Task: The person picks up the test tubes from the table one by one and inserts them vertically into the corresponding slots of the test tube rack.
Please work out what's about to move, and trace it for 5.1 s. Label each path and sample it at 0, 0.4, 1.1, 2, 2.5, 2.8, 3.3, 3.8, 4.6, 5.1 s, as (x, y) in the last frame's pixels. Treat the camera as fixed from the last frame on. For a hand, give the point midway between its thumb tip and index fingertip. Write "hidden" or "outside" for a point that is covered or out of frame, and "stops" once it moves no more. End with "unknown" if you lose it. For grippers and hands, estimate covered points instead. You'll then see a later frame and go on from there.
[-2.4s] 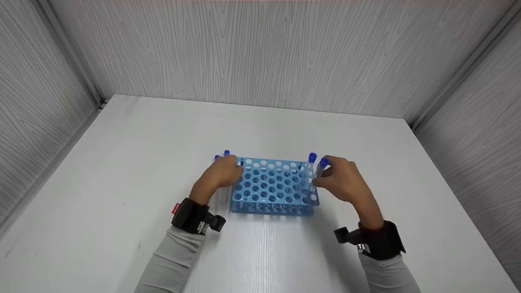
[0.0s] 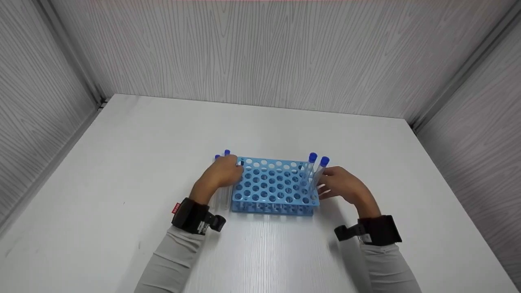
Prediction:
left hand: (237, 162) (237, 161) (237, 162) (237, 164) (237, 163) (237, 164) (236, 162) (234, 159) (220, 154) (214, 162)

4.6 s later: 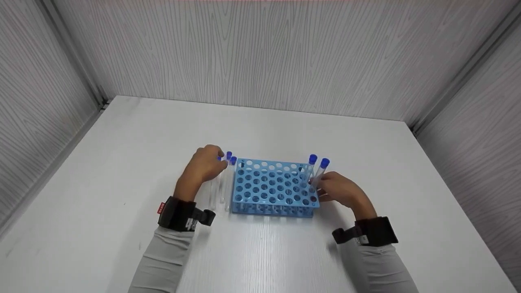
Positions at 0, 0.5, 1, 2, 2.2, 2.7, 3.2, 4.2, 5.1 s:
left hand: (221, 155) (214, 163) (213, 168) (213, 168) (213, 168) (213, 168) (213, 168) (213, 167) (218, 161)

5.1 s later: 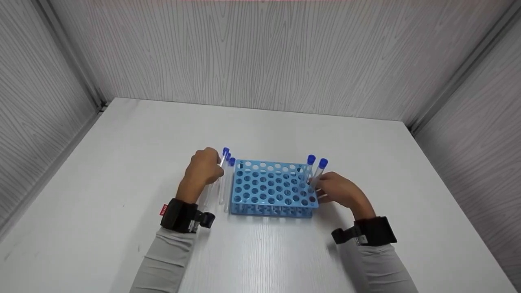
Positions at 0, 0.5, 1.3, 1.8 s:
clear test tube with blue cap: (217, 177) (223, 171) (231, 162) (237, 155)
left hand: (217, 163) (222, 159) (230, 149) (236, 144)

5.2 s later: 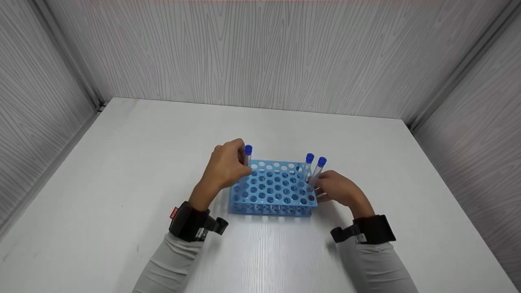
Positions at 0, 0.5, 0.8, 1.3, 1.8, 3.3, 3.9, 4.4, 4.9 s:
left hand: (245, 159) (244, 159) (245, 160) (245, 161) (245, 160) (240, 165) (232, 153) (226, 150) (222, 156)

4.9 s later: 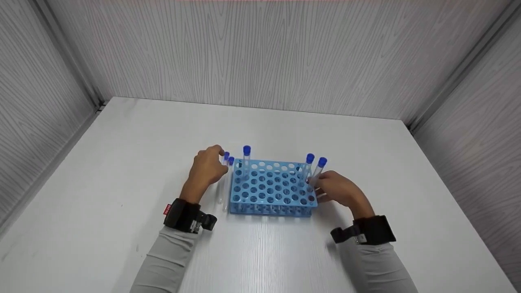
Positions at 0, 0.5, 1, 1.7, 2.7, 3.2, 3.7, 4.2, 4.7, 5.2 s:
clear test tube with blue cap: (223, 178) (223, 178) (223, 178) (222, 180) (219, 182) (219, 182) (219, 182) (219, 176) (220, 169) (225, 163)
left hand: (222, 156) (222, 160) (220, 163) (219, 167) (219, 170) (218, 169) (218, 170) (218, 168) (220, 161) (224, 156)

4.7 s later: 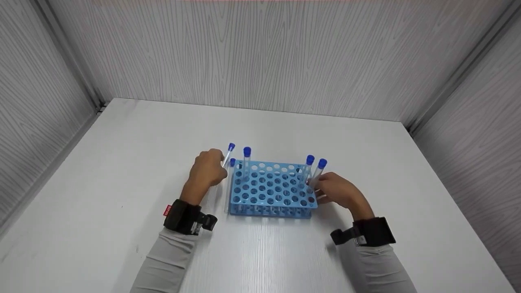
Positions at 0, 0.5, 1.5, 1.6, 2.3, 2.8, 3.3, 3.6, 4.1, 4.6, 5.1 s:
clear test tube with blue cap: (221, 170) (225, 164) (229, 159) (230, 158) (234, 155) (236, 152) (237, 149) (237, 151) (238, 154) (239, 157) (240, 160)
left hand: (221, 162) (224, 157) (229, 150) (229, 149) (231, 145) (232, 143) (232, 140) (233, 141) (235, 146) (236, 150) (236, 155)

